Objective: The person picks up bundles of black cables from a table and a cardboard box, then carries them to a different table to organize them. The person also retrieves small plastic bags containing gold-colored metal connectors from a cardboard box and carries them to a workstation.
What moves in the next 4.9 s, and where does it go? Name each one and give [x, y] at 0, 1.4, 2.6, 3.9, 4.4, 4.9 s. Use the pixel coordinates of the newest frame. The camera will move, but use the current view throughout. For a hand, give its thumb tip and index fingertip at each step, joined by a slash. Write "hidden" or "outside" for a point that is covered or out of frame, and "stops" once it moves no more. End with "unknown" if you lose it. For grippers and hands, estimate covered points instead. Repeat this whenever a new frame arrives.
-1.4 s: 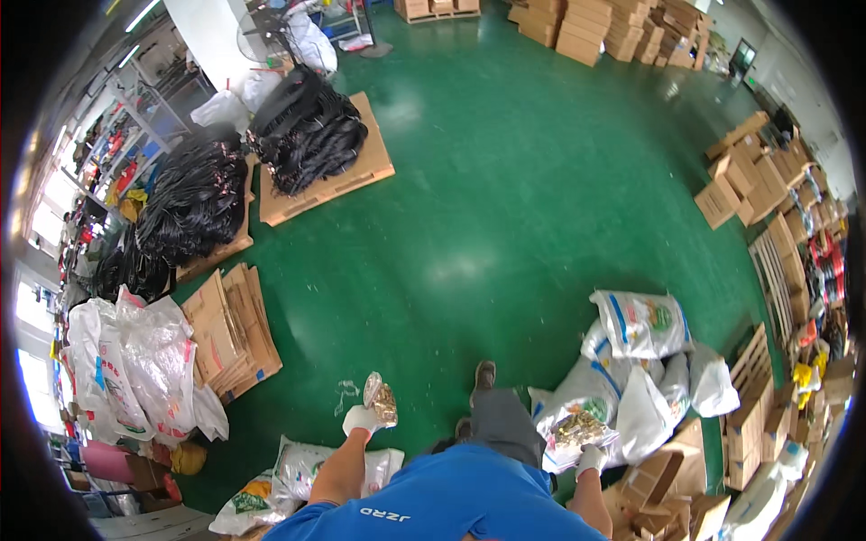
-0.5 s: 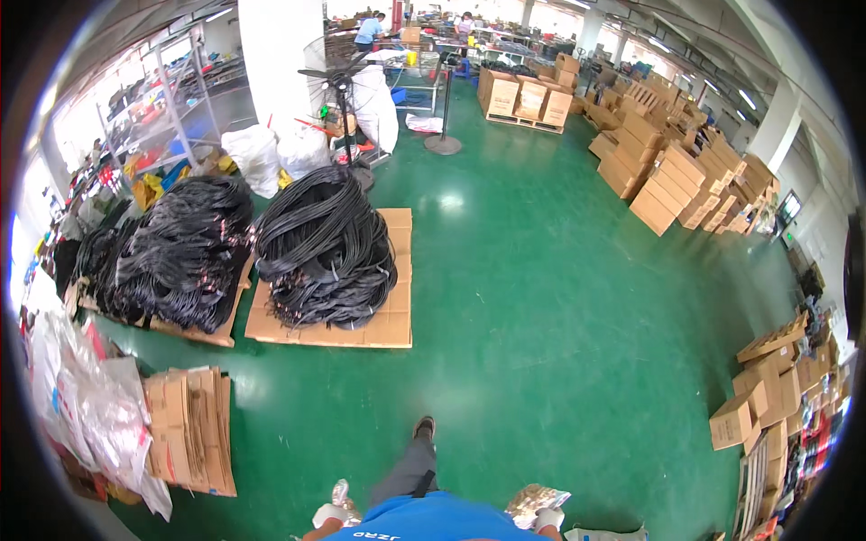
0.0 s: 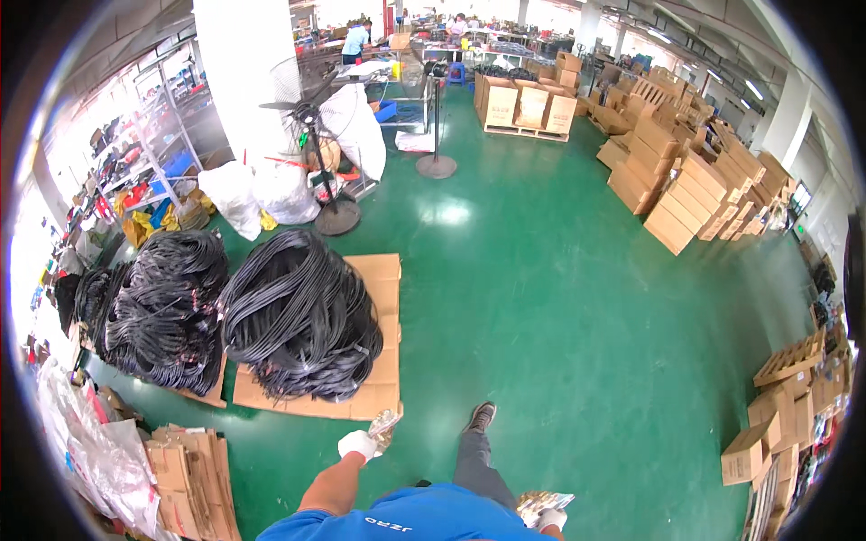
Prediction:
clear plastic bag of gold connectors: [383, 429] [457, 202] [472, 133] [445, 59] [437, 58] [432, 59]
clear plastic bag of gold connectors: [541, 506] [569, 247] [539, 134] [484, 58] [477, 46] [472, 51]
left hand: [375, 441]/[367, 445] [459, 204]/[450, 211] [472, 132]/[469, 137] [441, 56]/[441, 59] [432, 54]/[431, 56] [428, 56]/[428, 59]
right hand: [542, 510]/[548, 505] [569, 250]/[570, 251] [542, 133]/[541, 134] [487, 56]/[487, 57] [480, 46]/[479, 45] [473, 49]/[474, 50]

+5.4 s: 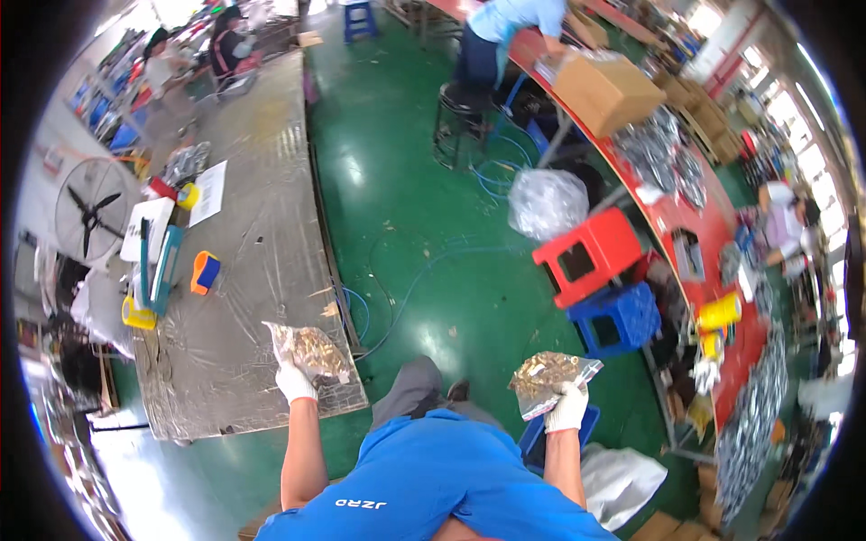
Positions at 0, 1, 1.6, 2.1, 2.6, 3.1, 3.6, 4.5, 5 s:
clear plastic bag of gold connectors: [311, 350] [290, 146] [301, 80] [298, 31] [302, 12] outside outside outside outside
clear plastic bag of gold connectors: [549, 379] [454, 117] [409, 43] [374, 9] outside outside outside outside outside
left hand: [281, 349]/[292, 345] [271, 147]/[274, 153] [284, 76]/[285, 81] [290, 29]/[292, 33] [296, 10]/[296, 13] outside outside outside outside
right hand: [559, 388]/[567, 366] [464, 116]/[464, 108] [411, 41]/[410, 38] [378, 6]/[377, 5] outside outside outside outside outside

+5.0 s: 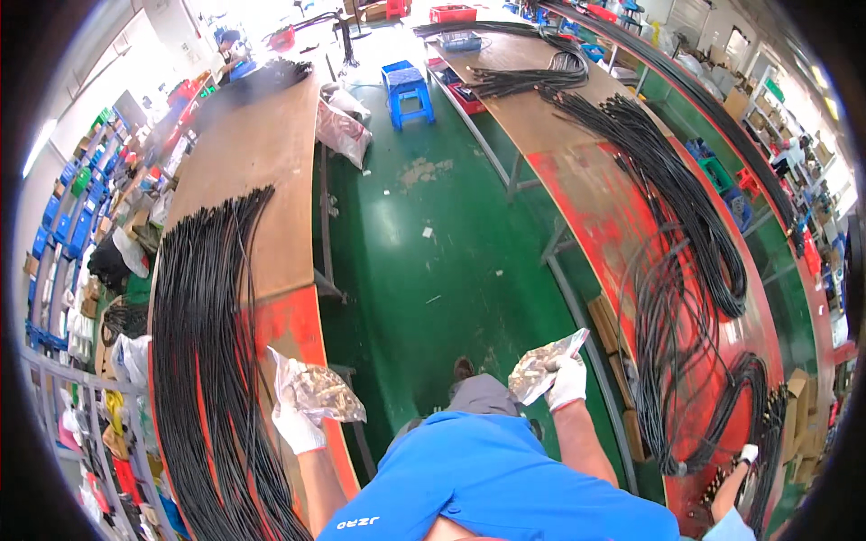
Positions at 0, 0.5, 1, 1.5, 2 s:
clear plastic bag of gold connectors: [321, 390] [328, 263] [334, 115] [359, 76] [411, 42]
clear plastic bag of gold connectors: [544, 367] [506, 179] [473, 122] [466, 61] [482, 45]
left hand: [286, 387]/[293, 376] [306, 252]/[311, 250] [321, 112]/[327, 115] [348, 69]/[351, 72] [408, 40]/[408, 45]
right hand: [550, 365]/[557, 349] [516, 176]/[519, 164] [482, 116]/[488, 115] [471, 60]/[475, 57] [489, 43]/[494, 41]

